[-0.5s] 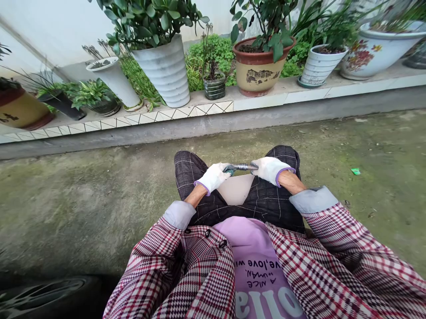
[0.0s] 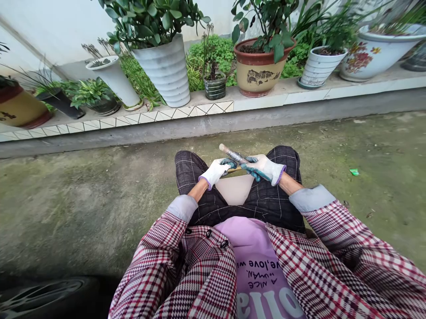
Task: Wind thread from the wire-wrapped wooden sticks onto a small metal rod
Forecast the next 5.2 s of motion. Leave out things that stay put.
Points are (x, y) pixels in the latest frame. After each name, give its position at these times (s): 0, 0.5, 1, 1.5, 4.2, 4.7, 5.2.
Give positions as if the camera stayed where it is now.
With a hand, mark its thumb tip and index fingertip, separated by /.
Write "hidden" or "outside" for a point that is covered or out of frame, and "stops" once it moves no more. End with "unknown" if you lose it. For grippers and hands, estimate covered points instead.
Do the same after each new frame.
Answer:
thick wire-wrapped wooden stick: (238, 159) (236, 153) (249, 144) (244, 166) (248, 172) (247, 178) (246, 165)
thin wire-wrapped rod: hidden hidden (231, 159) (215, 196) (227, 188) (228, 181) (228, 174)
left hand: (233, 166)/(235, 166) (227, 158)/(228, 159) (228, 151)/(229, 150) (236, 171)/(239, 161) (234, 183)/(236, 183) unknown
right hand: (241, 165)/(244, 167) (234, 159)/(238, 158) (250, 151)/(245, 154) (247, 169)/(247, 176) (249, 167)/(247, 168) (252, 181)/(253, 184) (247, 171)/(252, 172)

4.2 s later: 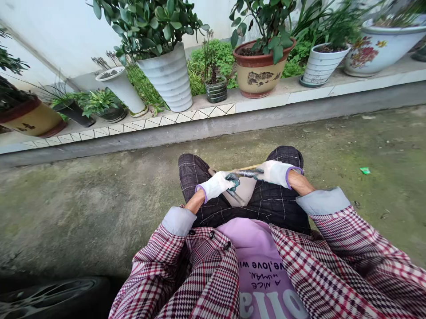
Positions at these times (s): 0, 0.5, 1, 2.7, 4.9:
thick wire-wrapped wooden stick: (250, 173) (248, 179) (247, 166) (250, 187) (245, 189)
thin wire-wrapped rod: (230, 190) (230, 182) (230, 175) hidden hidden
right hand: (250, 168)/(249, 169) (253, 182)/(254, 185) (249, 172)/(254, 173) (250, 187)/(256, 188) (249, 184)/(251, 184)

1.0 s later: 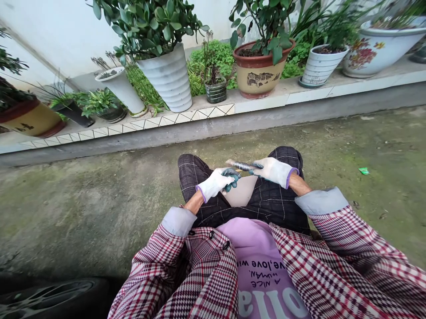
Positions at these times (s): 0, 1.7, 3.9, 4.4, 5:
thick wire-wrapped wooden stick: (247, 167) (250, 187) (245, 189) (241, 161) (243, 160)
left hand: (235, 180)/(240, 178) (237, 181)/(236, 182) (233, 175)/(233, 175) (237, 172)/(238, 171) (236, 172)/(236, 173)
right hand: (249, 172)/(254, 173) (250, 187)/(256, 188) (249, 184)/(251, 184) (244, 166)/(249, 169) (245, 165)/(249, 167)

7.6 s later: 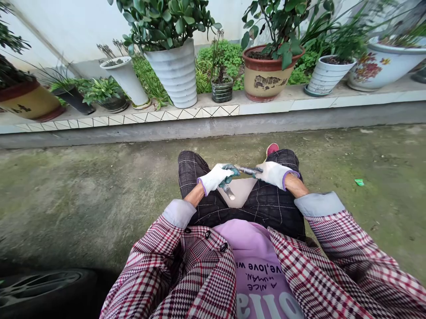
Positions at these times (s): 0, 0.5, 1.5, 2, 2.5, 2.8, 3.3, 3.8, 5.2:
thick wire-wrapped wooden stick: (250, 171) (246, 165) (261, 154) (261, 150) (284, 145) (337, 113) (330, 105) (409, 111) (299, 152)
thin wire-wrapped rod: (227, 191) (235, 191) (229, 172) (212, 153) (215, 144) (231, 159) (248, 174) (238, 168) (252, 159)
left hand: (236, 174)/(239, 176) (240, 177)/(241, 179) (239, 171)/(238, 169) (217, 148)/(213, 146) (222, 147)/(218, 137) (237, 166)/(239, 152) (257, 181)/(258, 169) (236, 168)/(255, 157) (252, 169)/(250, 166)
right hand: (249, 170)/(250, 169) (250, 171)/(253, 174) (263, 156)/(257, 159) (263, 150)/(253, 153) (286, 148)/(271, 152) (336, 124)/(299, 134) (330, 113)/(317, 112) (351, 156)/(341, 159) (271, 173)/(272, 162)

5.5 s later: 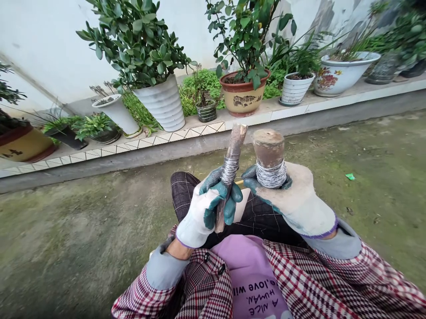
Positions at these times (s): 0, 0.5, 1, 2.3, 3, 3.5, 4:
thick wire-wrapped wooden stick: (270, 166) (273, 166) (278, 171) (278, 168) (254, 178) (273, 149) (291, 133)
thin wire-wrapped rod: (228, 177) (233, 190) (229, 179) (232, 168) (227, 162) (213, 173) (198, 168)
left hand: (222, 186)/(232, 182) (227, 184)/(241, 207) (224, 184)/(232, 177) (228, 188)/(229, 170) (227, 185)/(224, 172) (205, 173)/(223, 162) (209, 176)/(207, 174)
right hand: (250, 187)/(250, 177) (251, 180)/(253, 172) (246, 195)/(249, 184) (247, 193)/(249, 183) (239, 193)/(245, 191) (255, 170)/(256, 164) (273, 154)/(280, 155)

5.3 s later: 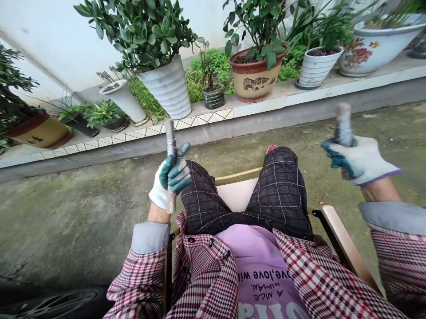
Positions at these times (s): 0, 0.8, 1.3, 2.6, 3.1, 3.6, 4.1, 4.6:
thick wire-wrapped wooden stick: hidden (253, 164) (248, 167) (352, 138) (279, 154) (269, 150) (246, 156) (271, 140)
thin wire-wrapped rod: (171, 165) (217, 177) (221, 179) (216, 191) (227, 195) (213, 154) hidden hidden
left hand: (168, 153)/(186, 145) (214, 172)/(224, 196) (222, 175)/(224, 194) (223, 177)/(221, 177) (226, 186)/(221, 179) (223, 163)/(222, 155) (243, 170)/(243, 168) (229, 164)/(228, 164)

